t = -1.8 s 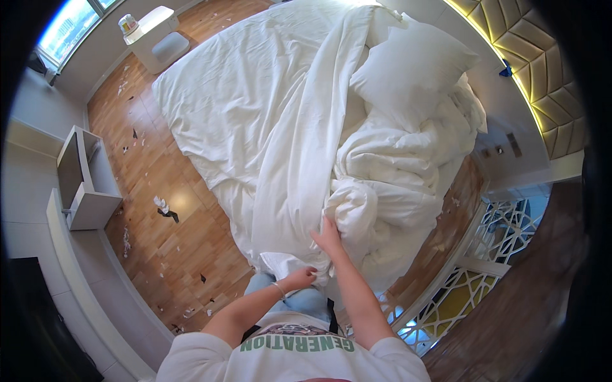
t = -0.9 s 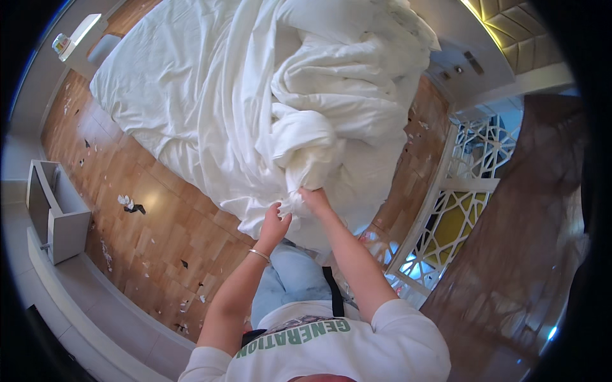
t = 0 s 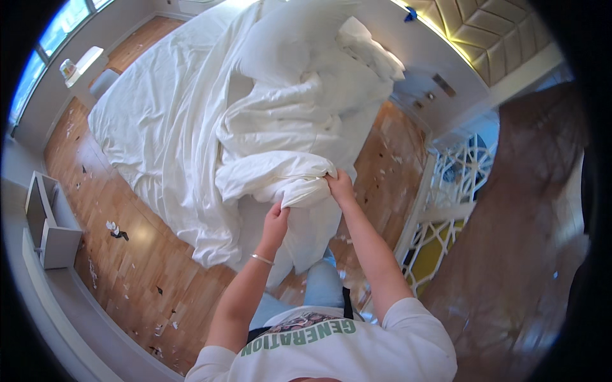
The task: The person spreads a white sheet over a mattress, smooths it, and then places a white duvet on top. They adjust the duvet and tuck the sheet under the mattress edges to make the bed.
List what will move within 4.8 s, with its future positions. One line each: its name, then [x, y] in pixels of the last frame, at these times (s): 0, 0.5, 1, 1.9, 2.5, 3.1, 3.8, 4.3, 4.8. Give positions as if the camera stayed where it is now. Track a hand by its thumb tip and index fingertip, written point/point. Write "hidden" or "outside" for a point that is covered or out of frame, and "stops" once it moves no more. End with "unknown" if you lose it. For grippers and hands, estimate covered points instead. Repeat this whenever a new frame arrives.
white duvet: [282, 138] [269, 152] [295, 147] [227, 99] [248, 99] [248, 99] [248, 99] [265, 94] [258, 95]
white pillow: [292, 38] [292, 38] [292, 38] [292, 38] [292, 38] [294, 35] [375, 14] [352, 28] [352, 28]
left hand: [287, 205]/[290, 201] [297, 212]/[267, 215] [339, 208]/[317, 198] [173, 70]/[161, 77] [309, 122]/[296, 128] [301, 78]/[298, 92] [349, 5]/[342, 2] [310, 128]/[303, 129] [313, 137]/[306, 141]
right hand: [320, 176]/[324, 172] [306, 165]/[310, 143] [350, 166]/[331, 158] [267, 105]/[252, 85] [333, 101]/[340, 99] [310, 53]/[311, 61] outside [325, 104]/[325, 97] [285, 109]/[288, 106]

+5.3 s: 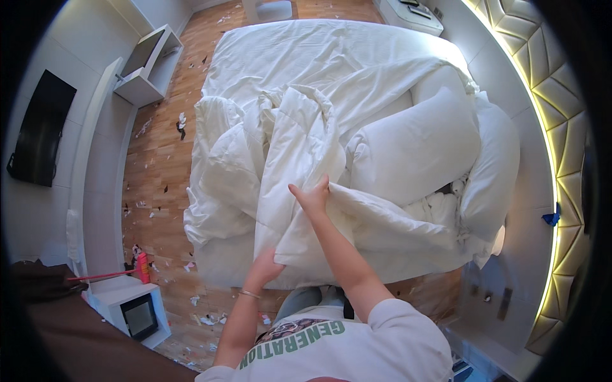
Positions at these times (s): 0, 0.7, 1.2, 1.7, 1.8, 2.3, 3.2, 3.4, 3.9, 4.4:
white duvet: [292, 172] [295, 195] [306, 213] [256, 195] [248, 195] [270, 223] [254, 199] [256, 194] [207, 195] [176, 202]
left hand: [289, 259]/[286, 250] [273, 238]/[274, 233] [308, 243]/[300, 233] [177, 216]/[162, 199] [156, 210]/[142, 192] [236, 277]/[230, 259] [173, 210]/[170, 190] [171, 203]/[171, 185] [160, 194]/[161, 177] [157, 206]/[161, 193]
right hand: [290, 188]/[329, 177] [317, 234]/[324, 237] [298, 294]/[308, 291] [205, 271]/[224, 276] [157, 275]/[177, 277] [185, 285]/[199, 287] [353, 208]/[343, 211] [339, 210]/[344, 207] [149, 213]/[153, 203] [130, 197]/[138, 188]

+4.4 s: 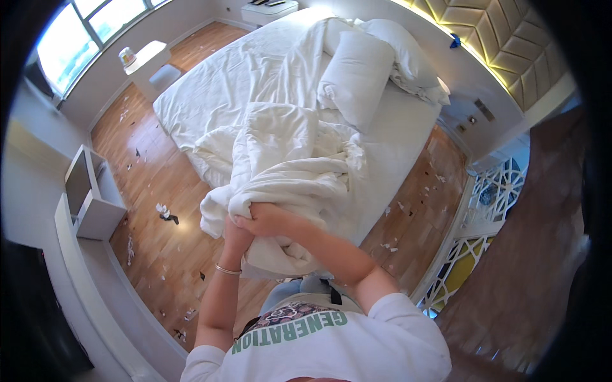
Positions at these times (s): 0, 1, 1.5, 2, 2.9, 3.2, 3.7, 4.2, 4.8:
white duvet: [287, 181] [255, 139] [274, 137] [273, 141] [202, 45] [214, 76] [220, 93] [207, 61] [210, 79]
left hand: [261, 219]/[254, 205] [190, 98]/[191, 92] [258, 116]/[250, 109] [247, 138]/[244, 131] [152, 47]/[158, 45] [183, 87]/[182, 85] [202, 122]/[197, 112] [194, 101]/[197, 101] [212, 123]/[212, 133]
right hand: [237, 221]/[233, 212] [317, 159]/[339, 162] [320, 173]/[331, 191] [306, 158]/[303, 164] [195, 35]/[201, 33] [209, 91]/[214, 93] [270, 168]/[273, 184] [185, 55]/[187, 58] [244, 156]/[254, 162]

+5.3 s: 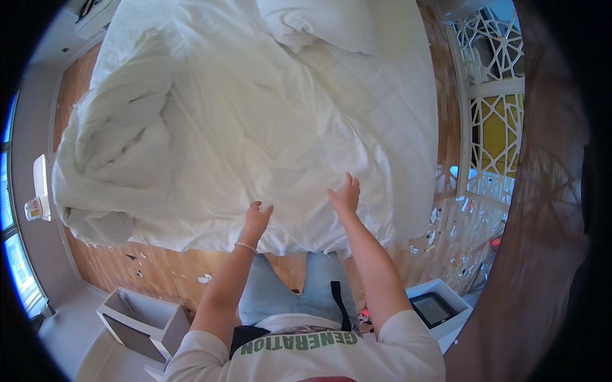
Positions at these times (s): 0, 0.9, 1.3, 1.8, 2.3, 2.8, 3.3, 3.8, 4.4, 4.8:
white bed sheet: [268, 138] [287, 163] [291, 146] [292, 150] [303, 153] [295, 166] [318, 161] [310, 167] [240, 165] [240, 165]
left hand: [270, 206]/[259, 200] [294, 241]/[292, 243] [324, 229]/[322, 229] [348, 232]/[345, 233] [393, 229]/[387, 230] [394, 242]/[384, 246] [392, 249]/[385, 255] [423, 207]/[410, 212] [430, 122]/[416, 121] [382, 64]/[361, 74]
right hand: [330, 191]/[348, 174] [367, 195]/[375, 181] [370, 226]/[364, 221] [396, 231]/[399, 228] [402, 177]/[399, 173] [389, 171]/[380, 174] [416, 173]/[409, 166] [427, 229]/[418, 226] [431, 119]/[424, 112] [397, 61]/[391, 60]

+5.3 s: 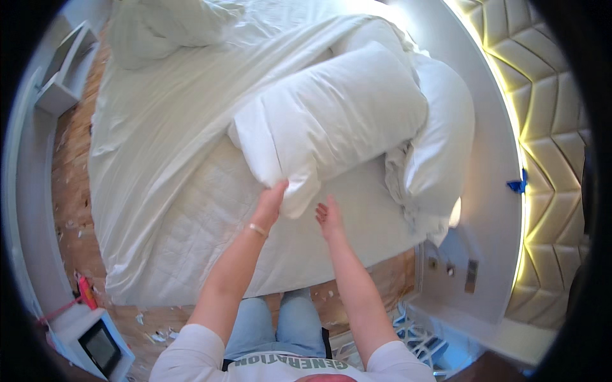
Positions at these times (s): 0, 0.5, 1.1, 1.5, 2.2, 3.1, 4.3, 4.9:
white bed sheet: [172, 134] [172, 134] [172, 134] [172, 134] [246, 146] [275, 92] stops
white pillow: [442, 138] [442, 138] [442, 138] [442, 138] [442, 138] [437, 135] [182, 24] [152, 49]
white pillow: [330, 119] [284, 185] [127, 79] [124, 152] stops
left hand: [282, 182]/[281, 183] [208, 254]/[218, 245] [37, 179]/[46, 157] [197, 172]/[187, 166] [257, 221]/[259, 220] [385, 193]/[369, 170] [121, 47]/[95, 60] [344, 171]/[331, 159]
right hand: [330, 197]/[327, 200] [329, 170]/[326, 165] [173, 48]/[177, 49] [238, 171]/[240, 162] [289, 146]/[288, 148] [431, 198]/[438, 208] [243, 69]/[245, 47] [363, 181]/[372, 172]

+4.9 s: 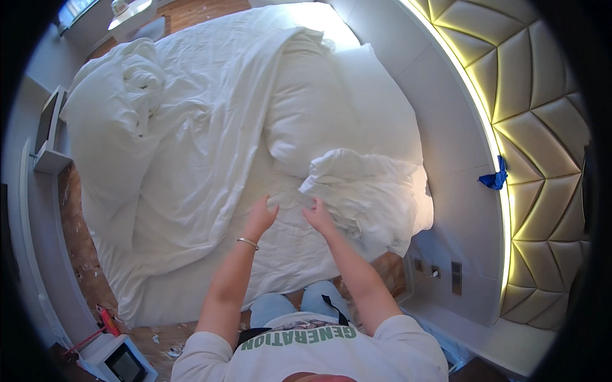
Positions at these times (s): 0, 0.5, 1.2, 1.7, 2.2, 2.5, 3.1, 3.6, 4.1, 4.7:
white pillow: [306, 115] [306, 115] [306, 115] [306, 115] [304, 110] [319, 131] [208, 229] [283, 226] [426, 207] [380, 199]
white pillow: [378, 105] [378, 105] [378, 105] [378, 105] [388, 123] [426, 141] [272, 176] [403, 182] hidden hidden
crumpled white cloth: [359, 191] [344, 194] [363, 206] [377, 185] [363, 191] hidden hidden hidden hidden hidden
left hand: [275, 205]/[265, 194] [315, 188]/[295, 172] [330, 204]/[325, 181] [336, 162]/[339, 153] [326, 171]/[323, 158] [321, 185]/[318, 157] [190, 276]/[185, 246] [287, 237]/[299, 189] [467, 242]/[472, 222] [365, 193]/[336, 196]
right hand: [299, 210]/[313, 196] [347, 184]/[353, 165] [373, 211]/[375, 207] [413, 166]/[402, 162] [414, 159]/[409, 158] [441, 141]/[449, 132] [244, 194]/[247, 185] [459, 201]/[461, 197] [420, 243]/[404, 239] [421, 236]/[424, 235]

